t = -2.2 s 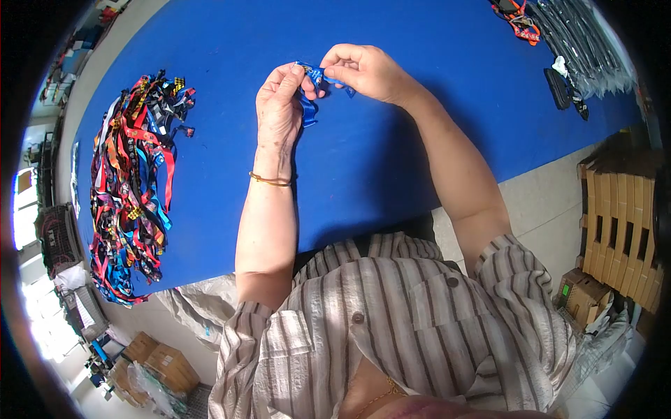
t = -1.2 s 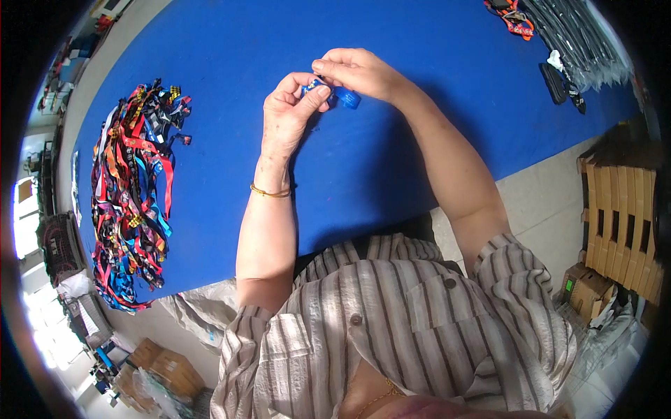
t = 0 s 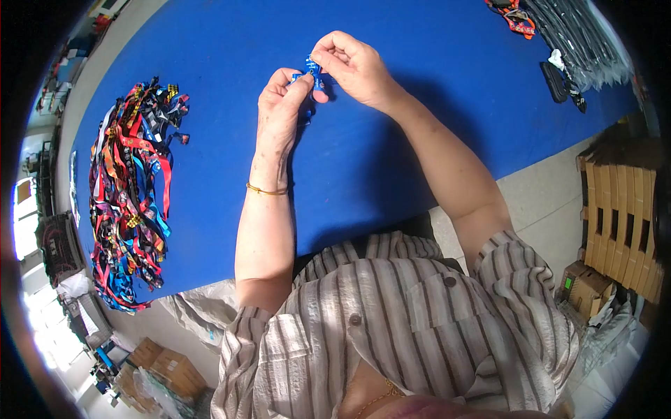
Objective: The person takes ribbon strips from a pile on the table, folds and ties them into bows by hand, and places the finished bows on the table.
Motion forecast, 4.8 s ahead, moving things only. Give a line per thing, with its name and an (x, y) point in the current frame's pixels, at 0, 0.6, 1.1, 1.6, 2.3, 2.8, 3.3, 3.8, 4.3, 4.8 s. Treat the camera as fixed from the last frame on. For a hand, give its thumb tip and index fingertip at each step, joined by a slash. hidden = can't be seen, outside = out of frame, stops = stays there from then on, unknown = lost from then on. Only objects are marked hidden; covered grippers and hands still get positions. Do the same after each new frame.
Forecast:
blue patterned ribbon: (312, 73) (302, 82) (308, 85) (311, 85) (309, 84) (306, 79) (312, 80) (316, 76) (311, 66) (315, 72)
left hand: (306, 76)/(309, 80) (298, 79)/(292, 82) (309, 88)/(297, 91) (312, 92)/(300, 94) (313, 89)/(299, 91) (306, 82)/(294, 87) (307, 84)/(302, 83) (311, 83)/(308, 82) (309, 79)/(303, 75) (297, 78)/(296, 63)
right hand: (314, 59)/(315, 59) (315, 83)/(316, 78) (322, 83)/(307, 74) (321, 80)/(315, 78) (321, 80)/(322, 78) (315, 78)/(314, 85) (315, 68)/(321, 83) (314, 65)/(317, 67) (320, 51)/(326, 50) (317, 57)/(322, 54)

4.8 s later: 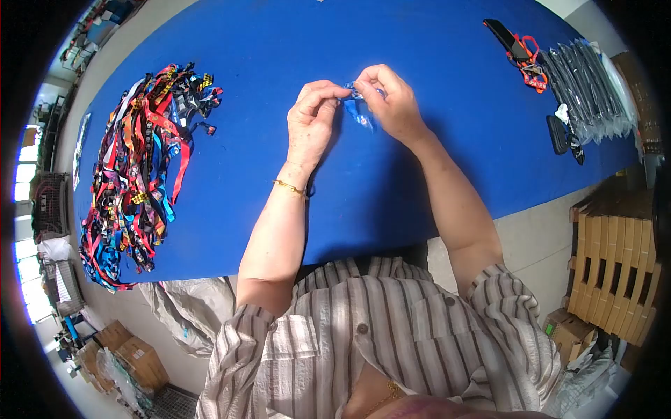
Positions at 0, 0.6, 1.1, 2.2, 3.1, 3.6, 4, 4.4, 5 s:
blue patterned ribbon: (354, 96) (339, 97) (344, 103) (345, 101) (343, 96) (340, 95) (337, 96) (343, 99) (342, 101)
left hand: (337, 98)/(340, 84) (346, 101)/(341, 87) (339, 100)/(340, 96) (343, 101)/(340, 99) (328, 89)/(329, 94) (337, 91)/(333, 95) (330, 92)/(322, 95) (338, 95)/(328, 97) (339, 99)/(329, 98)
right hand: (359, 83)/(363, 82) (352, 90)/(357, 92) (354, 88)/(352, 90) (362, 89)/(362, 83) (357, 83)/(354, 86) (352, 88)/(350, 83) (350, 97)/(346, 87) (351, 94)/(348, 94) (359, 89)/(354, 88)

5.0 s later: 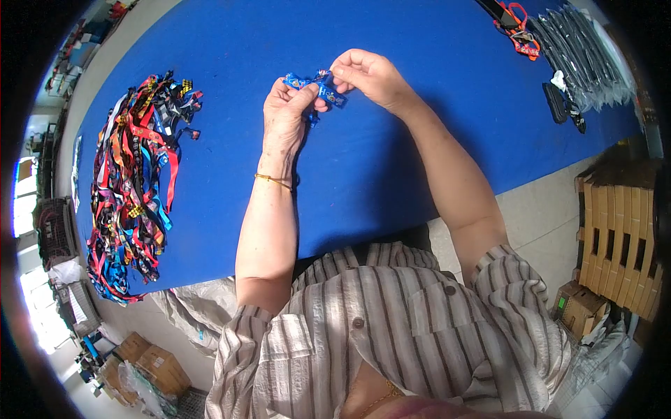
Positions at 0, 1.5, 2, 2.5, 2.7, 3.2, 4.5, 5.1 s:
blue patterned ribbon: (319, 87) (321, 81) (323, 79) (323, 77) (317, 78) (319, 78) (312, 73) (323, 82)
left hand: (315, 85)/(304, 86) (313, 81)/(311, 81) (316, 84)/(316, 82) (313, 81)/(316, 80) (306, 79)/(311, 79) (302, 77)/(308, 77) (317, 81)/(315, 76) (308, 83)/(315, 85)
right hand: (334, 72)/(330, 72) (327, 72)/(326, 70) (334, 66)/(334, 63) (331, 70)/(333, 68) (330, 69)/(332, 68) (331, 64)/(331, 64) (318, 76)/(313, 71) (342, 64)/(332, 53)

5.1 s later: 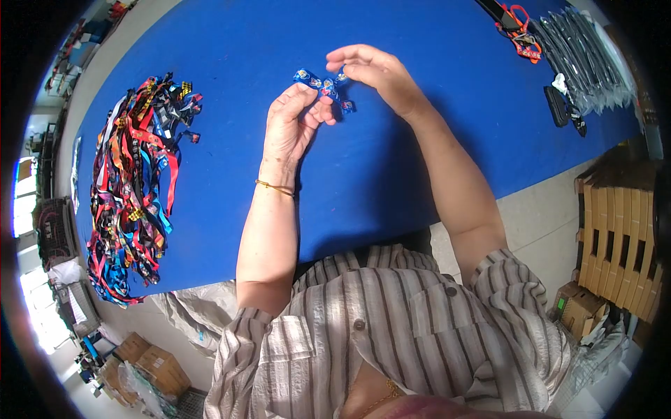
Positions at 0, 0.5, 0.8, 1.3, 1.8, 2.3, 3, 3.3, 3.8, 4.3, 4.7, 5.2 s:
left hand: (309, 87)/(316, 90) (320, 89)/(326, 85) (318, 86)/(324, 88) (315, 88)/(320, 93) (294, 92)/(294, 84) (332, 109)/(337, 88) (338, 115)/(336, 89) (338, 115)/(334, 89) (339, 117)/(338, 88) (338, 117)/(336, 90) (339, 116)/(337, 90) (341, 112)/(339, 89)
right hand: (344, 69)/(334, 57) (336, 79)/(335, 77) (338, 79)/(333, 73) (332, 86)/(344, 85) (353, 68)/(367, 76) (353, 109)/(372, 112) (361, 65)/(369, 64) (316, 80)/(323, 75) (317, 74)/(325, 69) (340, 59)/(350, 58) (348, 76)/(356, 71) (353, 73)/(358, 72)

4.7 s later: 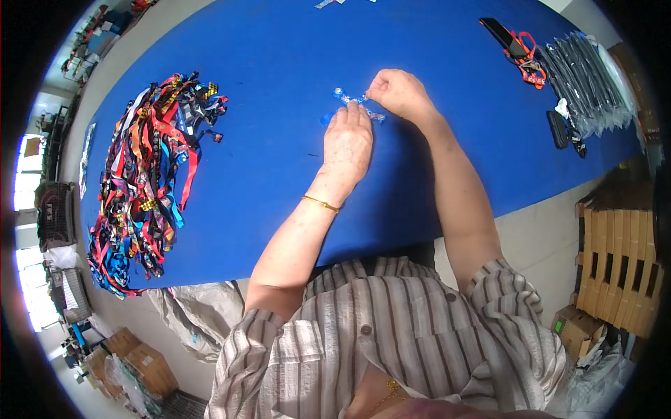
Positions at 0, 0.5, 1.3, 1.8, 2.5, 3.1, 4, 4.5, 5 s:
left hand: (359, 130)/(360, 106) (362, 127)/(362, 105) (360, 119)/(361, 102) (359, 120)/(359, 102) (357, 119)/(359, 103) (357, 119)/(359, 103) (362, 120)/(359, 107) (358, 117)/(358, 100) (355, 115)/(344, 95)

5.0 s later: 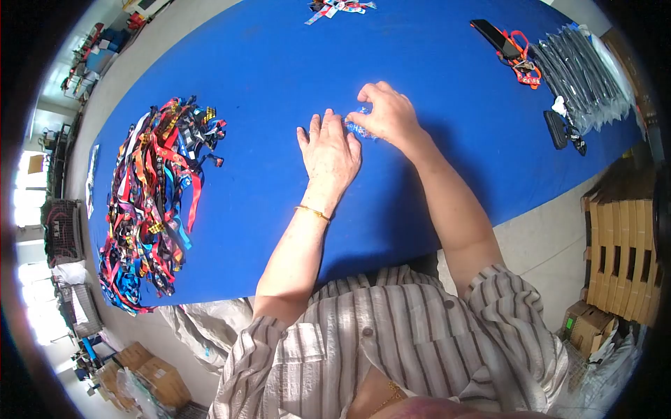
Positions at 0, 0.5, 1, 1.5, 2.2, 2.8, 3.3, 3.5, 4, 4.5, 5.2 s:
blue patterned ribbon: (348, 122) (347, 122) (347, 122) (348, 122) (337, 111) (334, 118) (334, 120) (335, 120) (347, 104) (375, 83) (342, 22)
left hand: (348, 135)/(336, 116) (303, 127)/(301, 111) (302, 126)/(300, 112) (305, 124)/(301, 112) (317, 121)/(304, 109) (330, 124)/(327, 121) (330, 126)/(329, 123) (332, 127)/(328, 125) (326, 124)/(318, 118) (366, 100)/(368, 100) (370, 99)/(367, 96)
right hand: (355, 116)/(365, 97) (366, 92)/(374, 93) (371, 91)/(376, 93) (361, 106)/(371, 104) (356, 99)/(358, 96) (350, 105)/(352, 102) (347, 119)/(344, 106) (346, 120)/(345, 112) (360, 100)/(363, 97) (385, 78)/(388, 78) (350, 19)/(351, 18)

